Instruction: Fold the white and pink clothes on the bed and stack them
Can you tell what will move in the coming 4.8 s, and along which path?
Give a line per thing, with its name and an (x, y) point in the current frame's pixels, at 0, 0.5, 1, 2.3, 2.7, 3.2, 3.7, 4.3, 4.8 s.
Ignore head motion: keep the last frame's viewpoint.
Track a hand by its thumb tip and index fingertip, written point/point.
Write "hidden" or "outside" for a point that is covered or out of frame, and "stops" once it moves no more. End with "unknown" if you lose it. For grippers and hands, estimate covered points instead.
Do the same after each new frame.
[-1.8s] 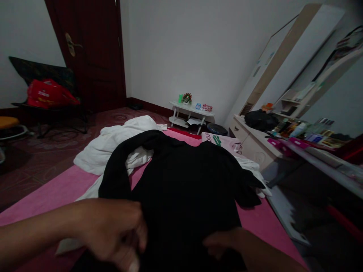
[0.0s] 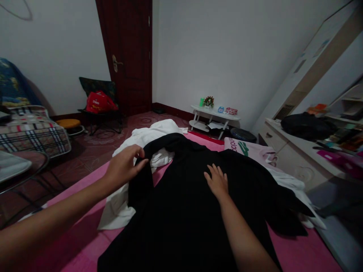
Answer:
black long-sleeved top: (196, 206) (197, 205) (216, 220) (222, 211) (223, 207) (219, 202) (214, 204) (207, 195) (209, 195)
left hand: (149, 163)/(146, 159) (142, 145)/(138, 145) (210, 213)/(222, 197) (200, 248)/(198, 235) (216, 206)/(213, 203) (212, 198)/(210, 181) (200, 187)/(203, 177) (186, 172)/(187, 166) (187, 225)/(195, 200)
right hand: (206, 173)/(208, 166) (217, 167)/(215, 165) unknown

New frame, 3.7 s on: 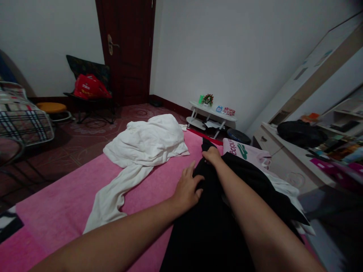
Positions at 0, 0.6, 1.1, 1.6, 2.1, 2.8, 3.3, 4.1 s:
black long-sleeved top: (213, 208) (206, 199) (210, 200) (211, 202) (214, 219) (205, 209) (209, 214) (204, 212)
left hand: (200, 190)/(204, 180) (185, 172)/(187, 167) (186, 233)/(195, 205) (165, 233)/(179, 235) outside (205, 186)/(205, 171) (201, 169)/(200, 163) (195, 164)/(196, 161)
right hand: (203, 153)/(203, 154) (200, 163)/(198, 151) outside/(217, 261) outside/(236, 256) outside (254, 193)/(254, 194) (257, 175)/(253, 171) (217, 267)/(190, 242)

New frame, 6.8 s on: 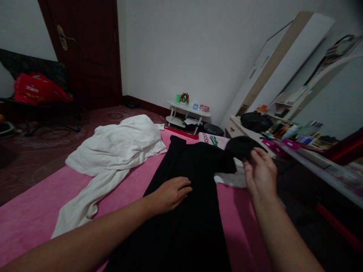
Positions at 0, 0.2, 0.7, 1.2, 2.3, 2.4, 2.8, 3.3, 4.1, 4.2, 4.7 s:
black long-sleeved top: (187, 206) (180, 209) (180, 203) (182, 199) (176, 192) (178, 191) (177, 192) (177, 193) (171, 201) stops
left hand: (185, 195)/(193, 190) (184, 199)/(195, 194) (166, 172)/(173, 156) (176, 131)/(182, 129) (191, 184)/(193, 171) (191, 184)/(193, 171) (191, 184)/(193, 171) (191, 184)/(192, 170) (186, 184)/(192, 176) (183, 188)/(191, 180) (147, 146)/(143, 139)
right hand: (253, 153)/(253, 148) (193, 190)/(185, 181) (218, 235)/(218, 208) (211, 241)/(204, 210) (200, 145)/(197, 143) (196, 146)/(195, 142) (192, 155)/(187, 150) (188, 147)/(192, 142) (176, 157)/(180, 151) (176, 158)/(180, 152) unknown

